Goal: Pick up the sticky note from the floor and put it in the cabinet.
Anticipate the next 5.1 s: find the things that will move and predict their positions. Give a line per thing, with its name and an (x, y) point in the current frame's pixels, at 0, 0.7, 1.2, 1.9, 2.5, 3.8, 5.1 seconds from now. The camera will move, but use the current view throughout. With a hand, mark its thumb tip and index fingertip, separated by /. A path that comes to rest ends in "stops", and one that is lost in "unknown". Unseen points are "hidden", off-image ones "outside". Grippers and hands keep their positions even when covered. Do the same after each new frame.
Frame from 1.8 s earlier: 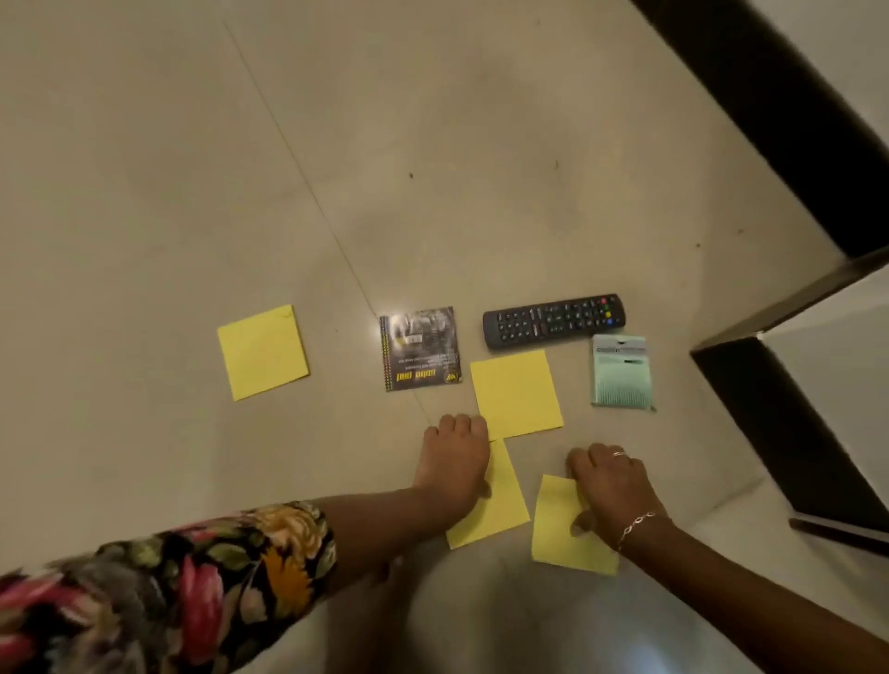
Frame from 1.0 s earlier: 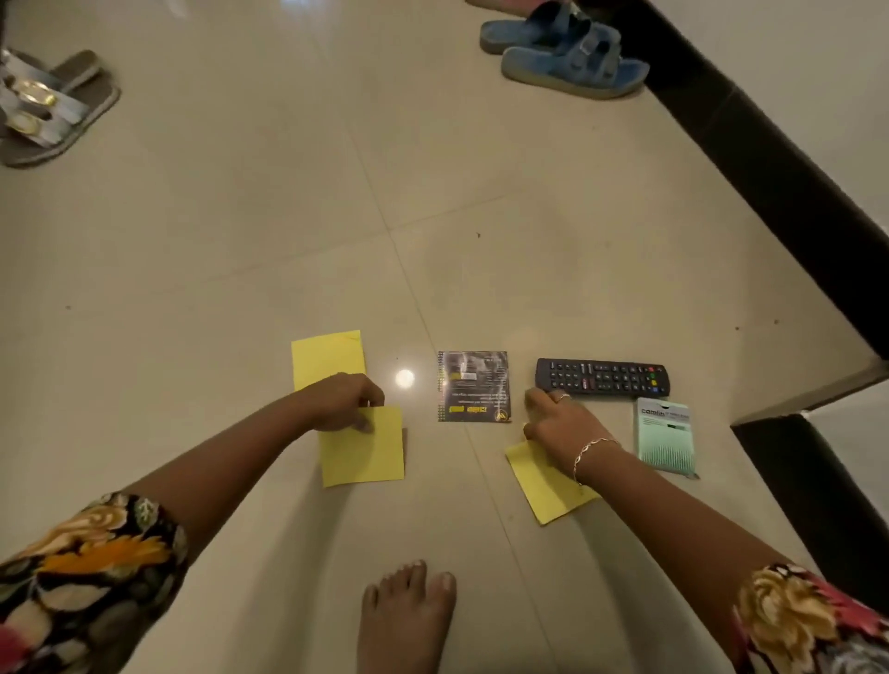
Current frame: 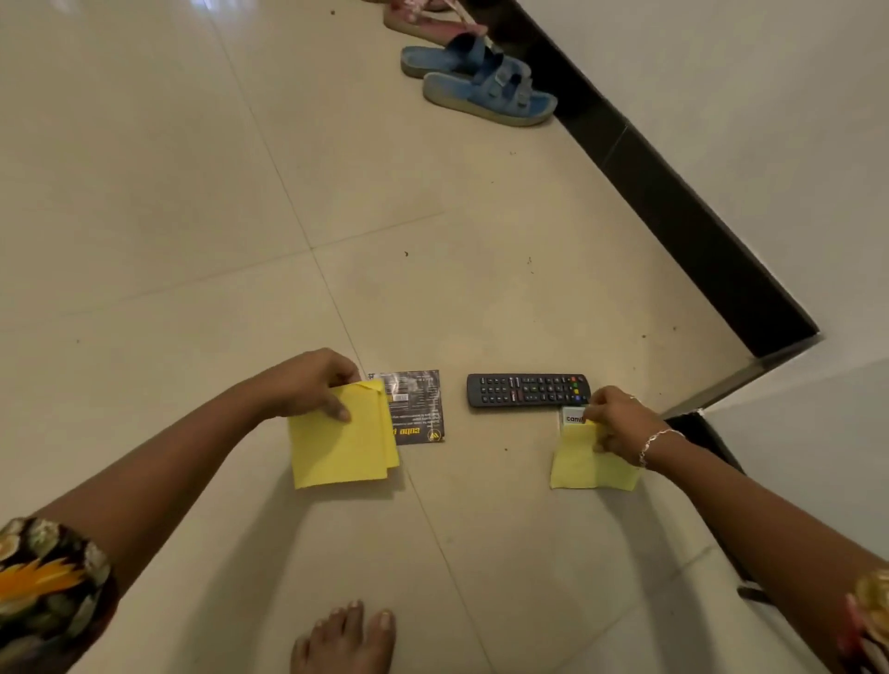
yellow sticky note: (385, 424) (432, 419) (419, 437) (399, 465) hidden hidden hidden
yellow sticky note: (338, 439) (390, 425) (401, 419) (353, 477) (393, 477) (400, 464) hidden
yellow sticky note: (593, 460) (589, 474) (546, 454) (529, 474) (462, 462) (445, 466) hidden
dark printed packet: (413, 406) (433, 410) hidden hidden hidden hidden hidden
mint green sticky note pack: (574, 416) (580, 422) (536, 401) (514, 421) hidden hidden hidden
left hand: (348, 418)/(351, 399) (412, 398)/(414, 372) (390, 402)/(396, 390) (364, 453)/(391, 408) (376, 480)/(393, 467) (373, 452)/(379, 448) unknown
right hand: (597, 445)/(578, 411) (586, 454)/(574, 420) (541, 434)/(535, 410) (525, 457)/(508, 426) (496, 448)/(457, 431) (477, 447)/(446, 424) unknown

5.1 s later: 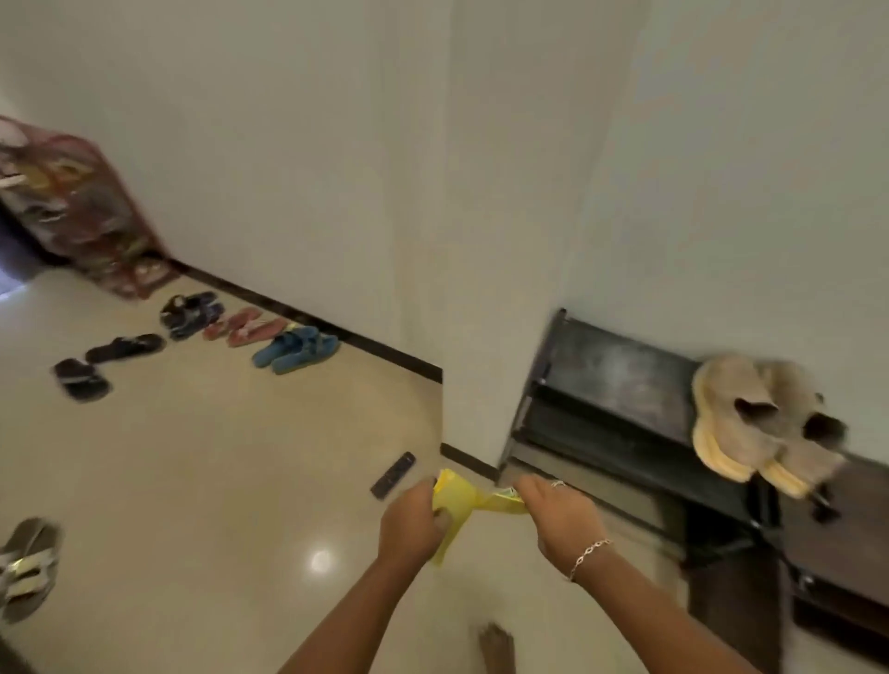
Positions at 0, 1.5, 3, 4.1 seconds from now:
yellow sticky note: (453, 506) outside hidden (831, 586)
yellow sticky note: (501, 503) outside outside outside
dark printed packet: hidden outside (851, 587) (848, 577)
mint green sticky note pack: (508, 492) outside outside outside
left hand: (442, 505)/(438, 477) outside (872, 609)/(869, 579) outside/(880, 589)
right hand: (548, 563)/(516, 500) outside outside/(885, 595) outside

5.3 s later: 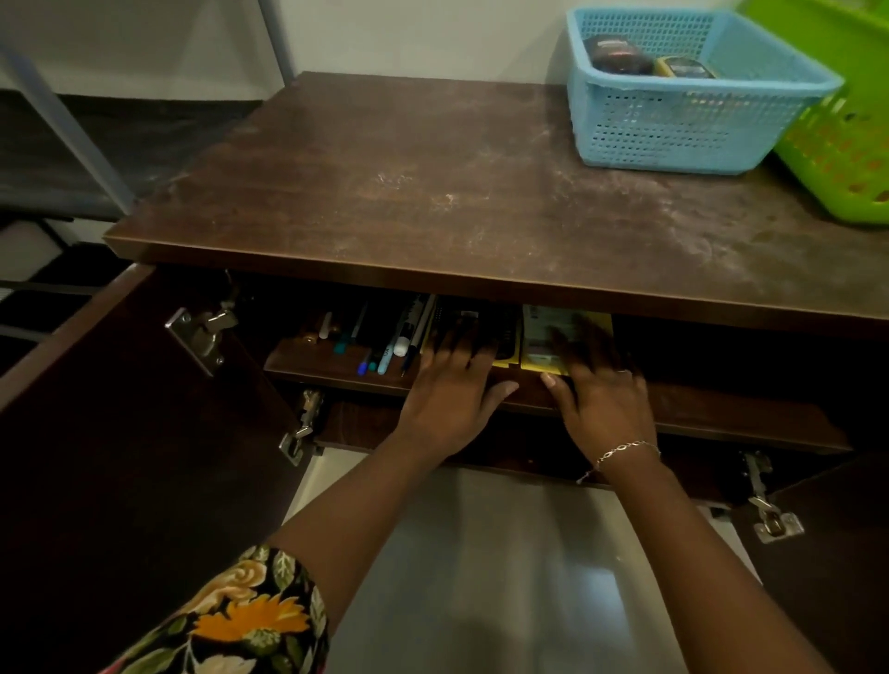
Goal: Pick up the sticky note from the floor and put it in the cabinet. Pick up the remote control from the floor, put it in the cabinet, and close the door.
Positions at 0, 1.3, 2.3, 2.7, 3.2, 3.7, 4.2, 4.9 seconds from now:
yellow sticky note: (563, 347) (574, 362) stops

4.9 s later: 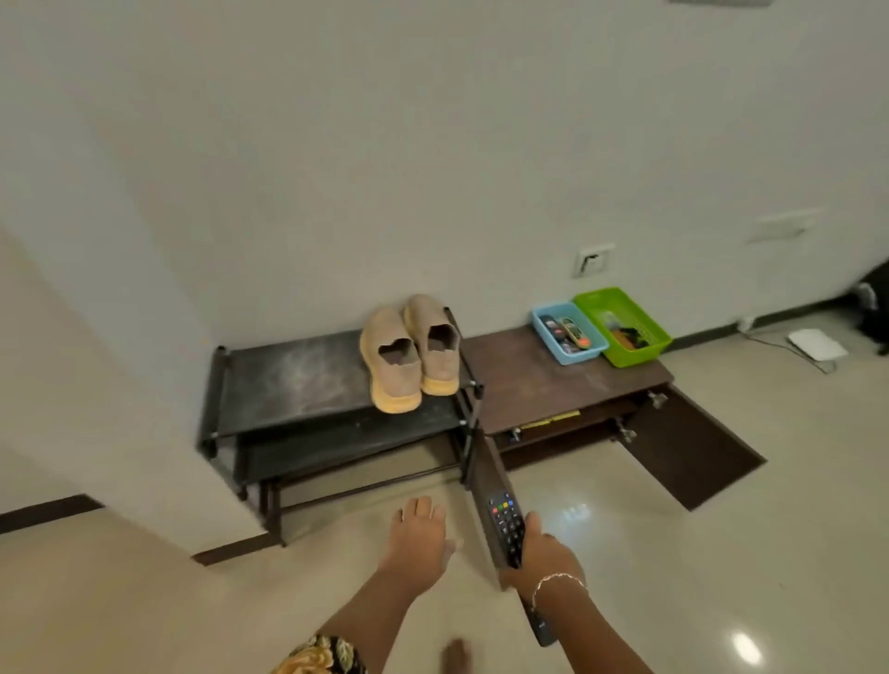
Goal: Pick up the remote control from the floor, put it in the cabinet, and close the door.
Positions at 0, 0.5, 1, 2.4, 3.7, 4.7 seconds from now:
black remote control: (521, 563) (659, 514) (681, 477) (570, 408) (564, 404) hidden
left hand: (457, 535)/(440, 507) (602, 418)/(583, 406) (665, 408)/(640, 400) (588, 428)/(570, 412) (593, 425)/(576, 409) (606, 468)/(587, 450)
right hand: (499, 570)/(524, 531) (665, 464)/(686, 444) (707, 425)/(712, 408) (589, 401)/(596, 402) (597, 416)/(596, 396) (619, 462)/(615, 446)

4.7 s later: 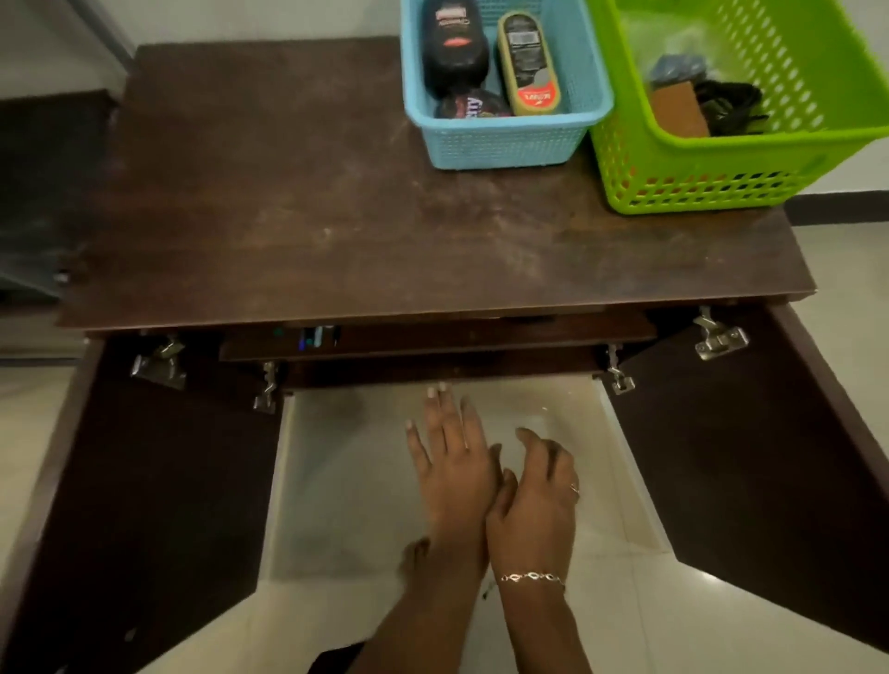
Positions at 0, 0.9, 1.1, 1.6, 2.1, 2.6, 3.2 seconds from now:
dark brown cabinet door: (146, 493) (177, 506) (235, 466) (264, 359) (285, 356) stops
dark brown cabinet door: (764, 466) (764, 466) (764, 466) (764, 466) (764, 466) (699, 482) (645, 325)
left hand: (491, 461)/(460, 410) (170, 586)/(153, 582) (289, 505)/(261, 499) (336, 276)/(351, 323) (479, 500)/(452, 384) (473, 486)/(457, 375) (430, 430)/(401, 322)
right hand: (504, 474)/(514, 430) (433, 588)/(438, 513) (465, 544)/(475, 473) (527, 473)/(540, 414) (764, 586)/(773, 512) (774, 556)/(799, 553) (498, 343)/(508, 307)

